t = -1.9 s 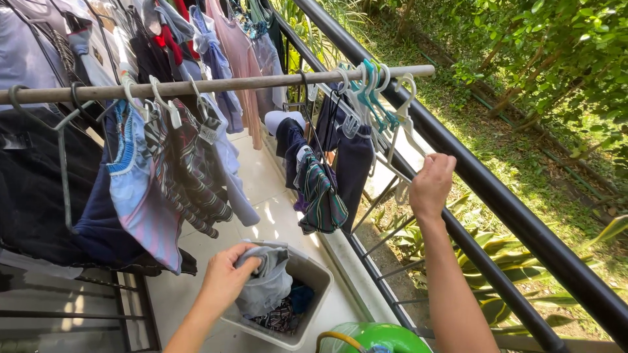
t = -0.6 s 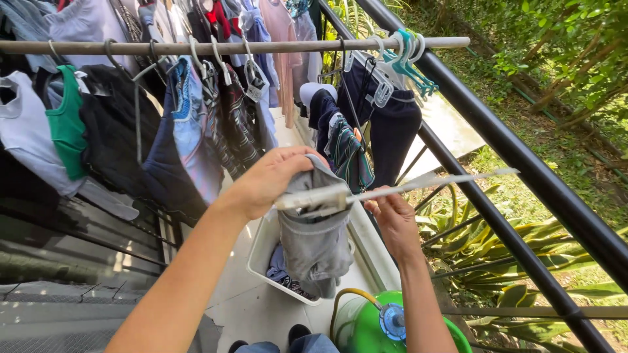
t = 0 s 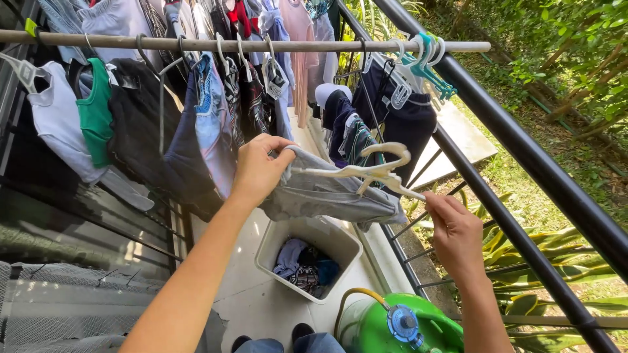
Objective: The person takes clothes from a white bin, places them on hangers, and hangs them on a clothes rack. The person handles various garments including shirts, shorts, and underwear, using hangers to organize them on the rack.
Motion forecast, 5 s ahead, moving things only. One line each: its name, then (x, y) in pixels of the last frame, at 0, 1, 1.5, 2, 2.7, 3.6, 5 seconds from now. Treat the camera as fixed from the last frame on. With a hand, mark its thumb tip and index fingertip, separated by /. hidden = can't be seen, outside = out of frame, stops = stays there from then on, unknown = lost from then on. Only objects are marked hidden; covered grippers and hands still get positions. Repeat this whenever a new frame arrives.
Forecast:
gray baby shirt: (324, 194) (313, 232) (306, 212) (312, 210) (344, 206) (337, 127) (310, 182)
cream plastic hanger: (371, 172) (355, 179) (322, 171) (325, 173) (380, 148) (334, 65) hidden
left hand: (291, 153)/(295, 148) (337, 181)/(344, 169) (296, 176)/(304, 168) (303, 175)/(309, 169) (259, 163)/(264, 159) (267, 199)/(268, 190) (263, 251)/(267, 236)
right hand: (431, 206)/(420, 197) (333, 214)/(338, 206) (373, 193)/(370, 190) (335, 180)/(334, 169) (418, 173)/(410, 167) (355, 100)/(350, 93) (316, 264)/(317, 265)

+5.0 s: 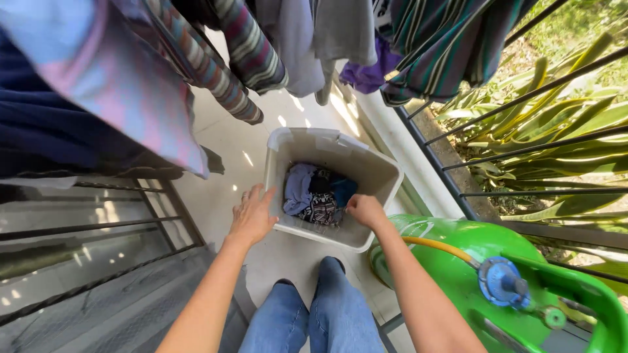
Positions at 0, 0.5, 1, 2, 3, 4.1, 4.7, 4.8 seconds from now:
blue-gray baby shirt: (298, 188) (298, 188) (294, 187) (347, 236) (496, 274) (485, 224) (537, 159) (535, 164)
left hand: (275, 217)/(273, 191) (273, 206)/(271, 181) (269, 207)/(270, 182) (327, 238)/(333, 214) (478, 206)/(469, 195) (463, 161)/(478, 180) (495, 137)/(507, 157) (502, 135)/(504, 155)
right hand: (349, 208)/(349, 207) (329, 203)/(327, 207) (294, 196)/(307, 193) (367, 259)/(368, 215) (552, 147)/(535, 166) outside outside outside

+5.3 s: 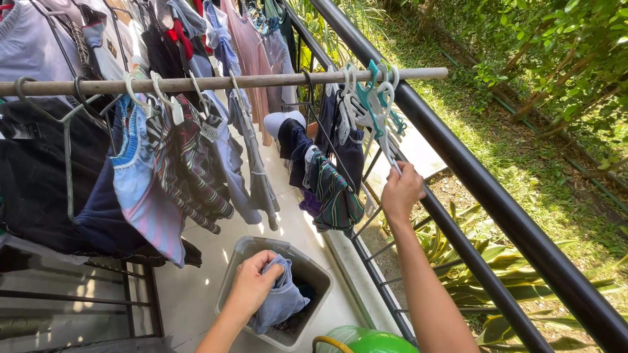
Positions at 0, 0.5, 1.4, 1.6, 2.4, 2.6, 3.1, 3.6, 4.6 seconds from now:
blue-gray baby shirt: (280, 297) (292, 300) (299, 336) (277, 313) (273, 303) outside (215, 285) (250, 274) (245, 313)
white plastic clip hanger: (381, 123) (431, 231) (429, 246) (420, 205) (399, 219) (408, 219) (405, 208) (351, 233) (284, 257)
left hand: (281, 266)/(280, 274) (295, 266)/(288, 278) (305, 252)/(326, 262) (266, 223)/(283, 220) (294, 210)/(306, 223) (304, 233)/(312, 263) (180, 229)/(184, 216) (201, 217)/(206, 211) (241, 288)/(240, 271)
right hand: (394, 169)/(390, 171) (451, 278)/(445, 272) (401, 243)/(409, 236) (386, 231)/(391, 225) (415, 219)/(420, 213) (389, 219)/(389, 222) (397, 239)/(395, 236) (402, 268)/(394, 255) (303, 266)/(308, 263)

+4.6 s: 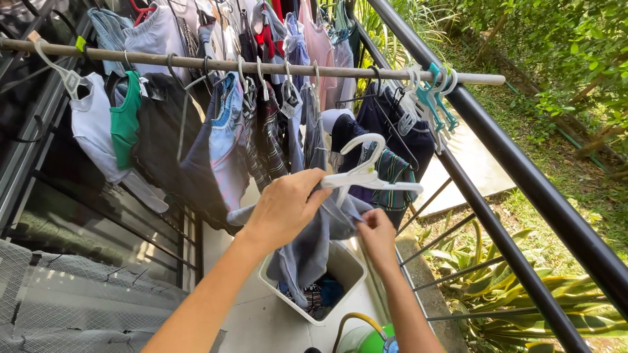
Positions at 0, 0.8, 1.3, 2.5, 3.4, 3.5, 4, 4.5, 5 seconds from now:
blue-gray baby shirt: (312, 235) (313, 219) (303, 216) (297, 236) (356, 230) (378, 234) (352, 146) (334, 136) (347, 145)
white plastic clip hanger: (359, 178) (325, 175) (289, 156) (309, 193) (378, 164) (389, 165) (359, 92) (339, 96) hidden
left hand: (328, 190)/(326, 184) (292, 190)/(289, 186) (266, 178)/(256, 186) (278, 207)/(275, 205) (248, 205)/(256, 191) (258, 212)/(270, 197) (278, 231)/(282, 221) (267, 244)/(270, 237) (259, 263)/(262, 259)
right hand: (355, 221)/(360, 221) (394, 179)/(397, 177) (384, 177)/(385, 173) (365, 188)/(363, 183) (419, 204)/(414, 203) (432, 207)/(419, 208) (379, 125)/(375, 122) (345, 150)/(346, 147) (328, 255)/(331, 256)

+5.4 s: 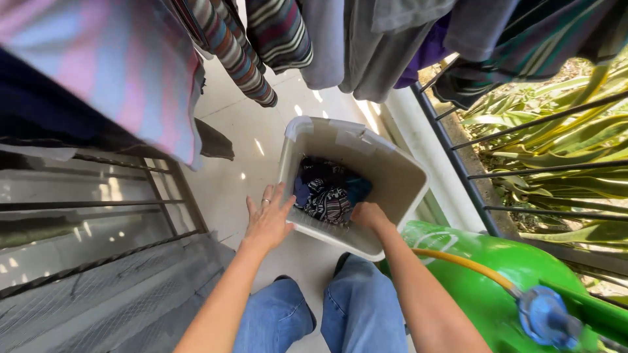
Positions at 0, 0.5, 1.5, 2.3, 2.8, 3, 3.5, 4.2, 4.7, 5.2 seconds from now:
striped boxer briefs with lettered waistband: (329, 202) (319, 193) (333, 199) (461, 220) (480, 211) (522, 205) (561, 256) (417, 287) (541, 296) hidden
left hand: (292, 225)/(293, 200) (294, 205)/(293, 196) (327, 246)/(332, 217) (307, 243)/(354, 196) (326, 152)/(311, 166) (340, 185)/(323, 156) (313, 175)/(337, 143) (389, 231)/(369, 222) (514, 233)/(461, 199) unknown
right hand: (353, 218)/(352, 215) (330, 211)/(328, 205) (332, 244)/(334, 245) (548, 180)/(532, 170) outside outside outside unknown

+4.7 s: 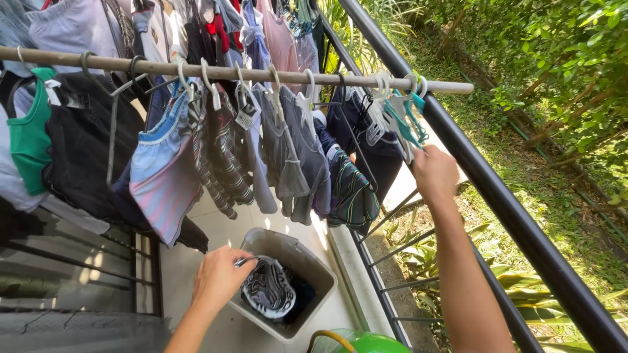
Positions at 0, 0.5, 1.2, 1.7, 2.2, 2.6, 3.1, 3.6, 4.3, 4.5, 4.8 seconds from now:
striped boxer briefs with lettered waistband: (268, 286) (297, 267) (281, 260) (299, 253) (302, 260) (307, 260) (357, 258) (475, 242) (430, 175) (407, 137) (391, 113)
teal plastic hanger: (406, 120) (381, 242) (285, 238) (299, 232) (303, 231) (309, 226) (385, 219) (487, 196) (429, 133) (417, 95) (399, 83)
bunch of white clip hangers: (378, 118) (378, 118) (378, 118) (378, 118) (378, 118) (378, 118) (378, 118) (378, 118) (368, 106) (365, 103) (362, 101)
left hand: (253, 262)/(254, 257) (285, 247)/(284, 243) (211, 232)/(217, 226) (258, 260)/(258, 233) (262, 252)/(273, 250) (267, 251)/(277, 246) (312, 228)/(317, 210) (394, 164)/(398, 157) (374, 128)/(373, 132) (368, 129)/(370, 133) (364, 129)/(365, 131)
right hand: (416, 147)/(419, 168) (340, 264)/(332, 261) (333, 248)/(330, 252) (341, 239)/(339, 243) (348, 255)/(342, 264) (340, 279)/(331, 262) (415, 248)/(404, 233) (527, 256)/(524, 238) (451, 174)/(447, 171) (431, 135)/(428, 132) (409, 116)/(407, 112)

